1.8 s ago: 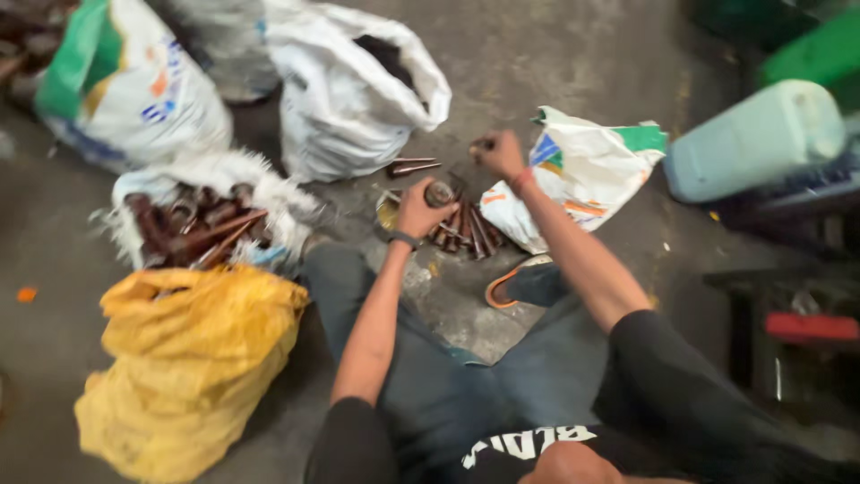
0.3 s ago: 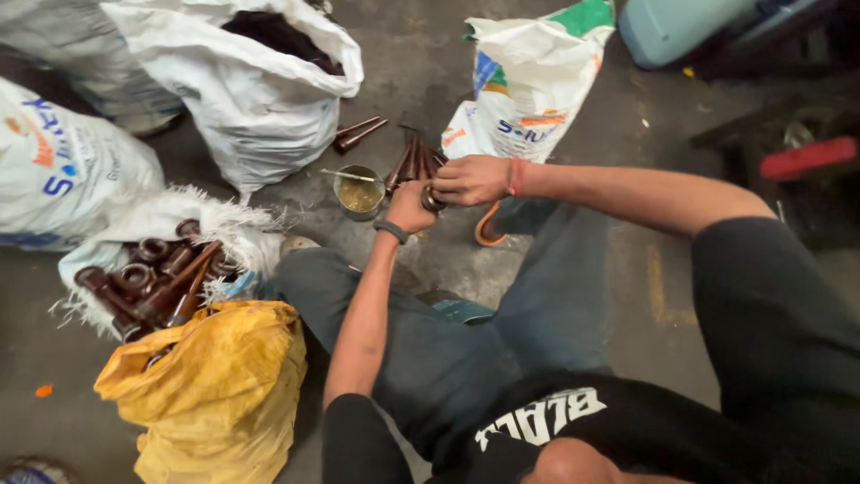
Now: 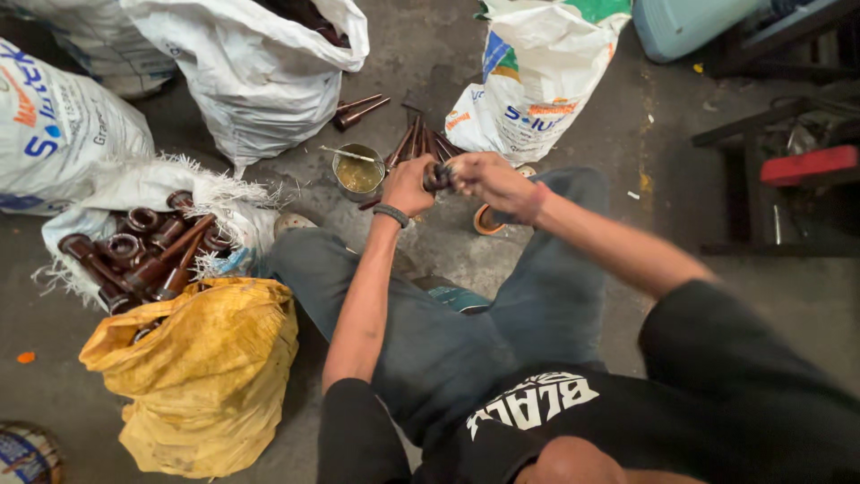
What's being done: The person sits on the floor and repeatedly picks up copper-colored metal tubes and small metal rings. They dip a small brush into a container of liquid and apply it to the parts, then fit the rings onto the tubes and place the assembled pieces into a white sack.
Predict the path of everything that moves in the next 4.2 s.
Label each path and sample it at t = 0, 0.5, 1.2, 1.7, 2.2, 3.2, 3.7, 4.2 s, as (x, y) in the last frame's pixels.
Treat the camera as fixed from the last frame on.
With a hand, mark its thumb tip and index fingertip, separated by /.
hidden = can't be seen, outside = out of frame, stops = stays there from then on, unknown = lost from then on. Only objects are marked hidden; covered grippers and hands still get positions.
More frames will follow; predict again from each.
copper-colored tapered tube: (419, 181) (410, 196) (408, 207) (422, 197) (426, 192) (420, 200) (420, 190) (434, 173)
small dark rag: (445, 175) (435, 181) (435, 183) (466, 188) (437, 178) (446, 168) (450, 163) (455, 168)
left hand: (429, 191)/(431, 172) (439, 195)/(424, 176) (443, 194)/(429, 190) (445, 201)/(430, 177) (447, 189)/(445, 184) (426, 169)/(436, 160) (408, 150)/(430, 154) (446, 167)/(426, 160)
right hand: (454, 172)/(445, 174) (452, 186)/(438, 173) (448, 190)/(433, 177) (469, 192)/(459, 179) (448, 180)/(436, 170) (436, 179)/(424, 164) (458, 164)/(449, 155) (451, 155)/(445, 150)

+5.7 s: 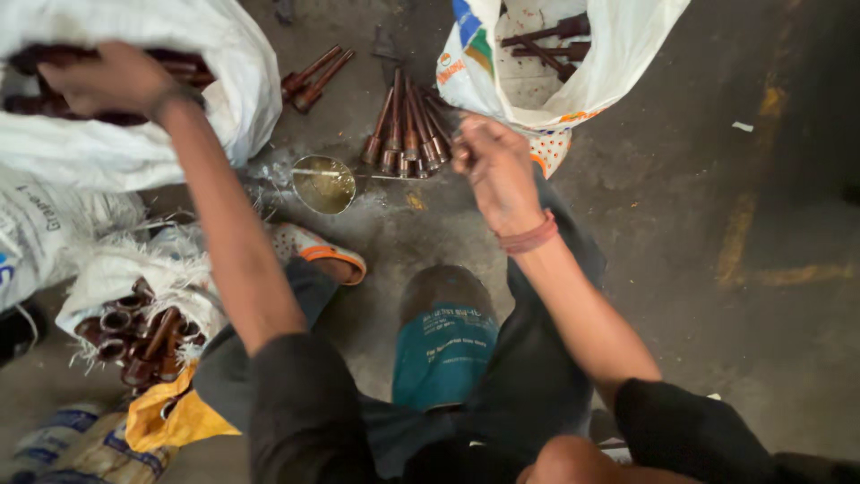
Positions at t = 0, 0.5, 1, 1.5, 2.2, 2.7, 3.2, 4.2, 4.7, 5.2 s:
copper-colored tapered tube: hidden hidden hidden hidden (336, 270) (317, 359) (314, 357) (360, 372) (389, 341) (346, 358)
small dark rag: (457, 128) (502, 122) (486, 147) (518, 126) (431, 222) (311, 416) (391, 313) (445, 285) (403, 373) (393, 356)
left hand: (51, 21)/outside (436, 125)/(424, 114) (473, 121)/(452, 106) (472, 139)/(475, 120) (358, 283)/(323, 248) (333, 370)/(318, 349) (346, 360)/(332, 357) (372, 369)/(368, 371) (393, 357)/(400, 341) (370, 363)/(348, 358)
right hand: (469, 125)/(460, 129) (511, 130)/(501, 128) (499, 146)/(494, 142) (530, 138)/(522, 120) (420, 230)/(413, 222) (333, 415)/(302, 422) (396, 319)/(395, 313) (442, 281)/(446, 288) (430, 390)/(409, 380) (405, 360)/(403, 368)

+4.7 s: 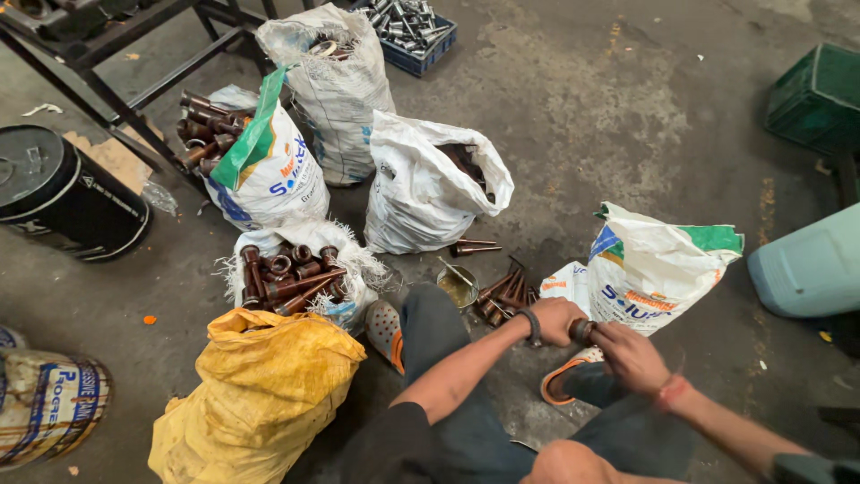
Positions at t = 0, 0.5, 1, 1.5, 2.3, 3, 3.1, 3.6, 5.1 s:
copper-colored tapered tube: (570, 327) (562, 305) (542, 305) (513, 296) (535, 280) (544, 282) (541, 285) (538, 284) (516, 280)
small dark rag: (591, 332) (605, 305) (593, 301) (550, 288) (574, 272) (571, 261) (560, 257) (583, 275) (566, 269)
left hand: (564, 341)/(574, 333) (571, 318)/(570, 301) (570, 314)/(560, 295) (538, 292)/(535, 290) (562, 281)/(544, 259) (546, 249)/(555, 259) (545, 251)/(552, 261) (532, 245)/(557, 259) (533, 253)/(525, 253)
right hand: (601, 354)/(591, 340) (610, 311)/(607, 315) (593, 305)/(589, 294) (554, 289)/(552, 287) (580, 280)/(580, 270) (579, 272)/(577, 258) (569, 272)/(565, 256) (586, 278)/(587, 269) (572, 270)/(567, 267)

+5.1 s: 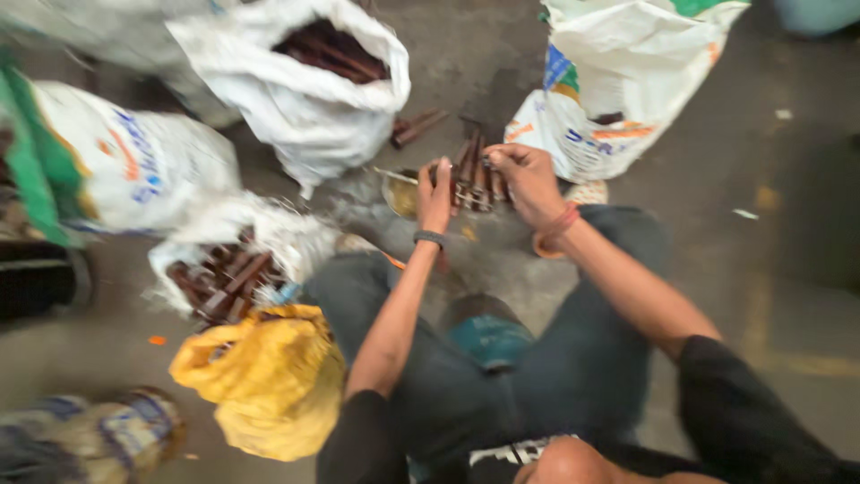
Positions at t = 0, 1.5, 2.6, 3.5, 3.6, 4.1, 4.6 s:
copper-colored tapered tube: hidden hidden (485, 155) (465, 230) (459, 214) (404, 250) (435, 241)
small dark rag: (489, 159) (588, 99) (632, 120) (467, 240) (439, 261) (466, 205) (424, 230)
left hand: (443, 156)/(437, 154) (491, 155)/(492, 144) (511, 163)/(507, 147) (480, 230)/(468, 207) (479, 221)/(461, 201) (419, 227)/(413, 213) (417, 203)/(445, 203)
right hand: (496, 158)/(490, 155) (595, 102)/(590, 97) (644, 119)/(638, 115) (466, 285)/(438, 264) (457, 269)/(427, 259) (459, 208)/(453, 203) (446, 240)/(416, 236)

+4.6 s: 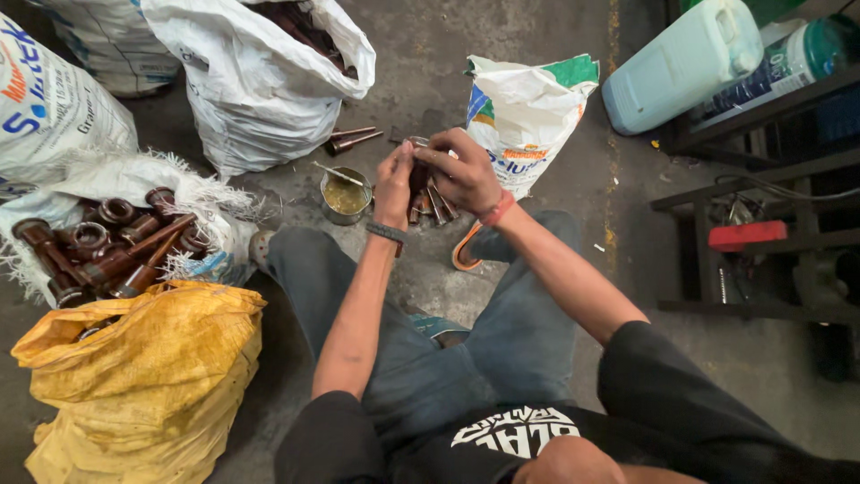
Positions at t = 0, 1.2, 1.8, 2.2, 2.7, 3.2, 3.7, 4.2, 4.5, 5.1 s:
copper-colored tapered tube: (413, 183) (405, 189) (410, 197) (417, 188) (416, 167) (409, 186) (428, 197) (446, 200) (427, 200) (447, 201)
small dark rag: (422, 151) (413, 153) (432, 166) (435, 159) (452, 142) (441, 173) (468, 201) (472, 194) (466, 197) (476, 199)
left hand: (405, 142)/(424, 151) (387, 139)/(408, 134) (382, 146)/(430, 135) (401, 150)/(415, 149) (436, 167)/(420, 152) (442, 182)/(438, 169) (455, 191)/(457, 182) (471, 208)/(468, 198) (459, 208)/(459, 191) (469, 216)/(468, 203)
right hand: (436, 167)/(419, 150) (422, 163)/(409, 151) (440, 169)/(436, 159) (441, 154)/(434, 155) (447, 143)/(443, 134) (454, 192)/(438, 180) (463, 195)/(466, 199) (486, 212)/(470, 202) (470, 203)/(468, 211) (492, 213)/(473, 203)

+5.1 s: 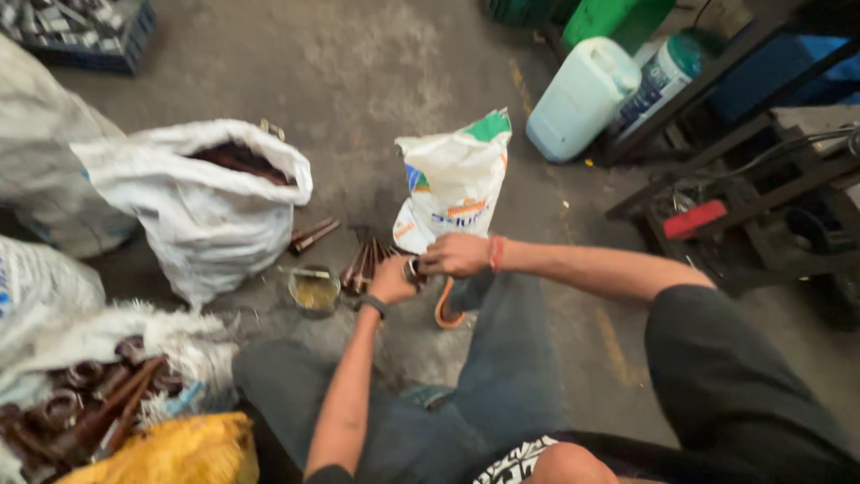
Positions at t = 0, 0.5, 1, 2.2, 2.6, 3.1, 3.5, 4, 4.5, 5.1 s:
copper-colored tapered tube: (400, 274) (374, 265) (371, 292) (367, 281) (290, 189) (199, 164) hidden hidden hidden hidden
copper-colored tapered tube: hidden hidden hidden hidden hidden hidden hidden (388, 285) (404, 249) (390, 259)
small dark rag: (421, 266) (413, 254) hidden (412, 227) (382, 230) (388, 198) (431, 172) (461, 188) (458, 187) (420, 249)
left hand: (424, 282)/(420, 270) (403, 259)/(393, 250) (400, 267)/(388, 261) (376, 252)/(371, 256) (272, 161)/(276, 167) (236, 161)/(181, 141) (373, 193)/(362, 180) (411, 271)/(399, 268) (408, 243)/(396, 236) (388, 251)/(371, 237)
right hand: (439, 274)/(419, 270) (416, 244)/(408, 249) (404, 270)/(389, 257) (409, 221)/(404, 224) (385, 229)/(382, 226) (390, 199)/(387, 195) (436, 173)/(430, 172) (469, 188)/(462, 186) (464, 191)/(459, 188) (424, 265)/(421, 255)

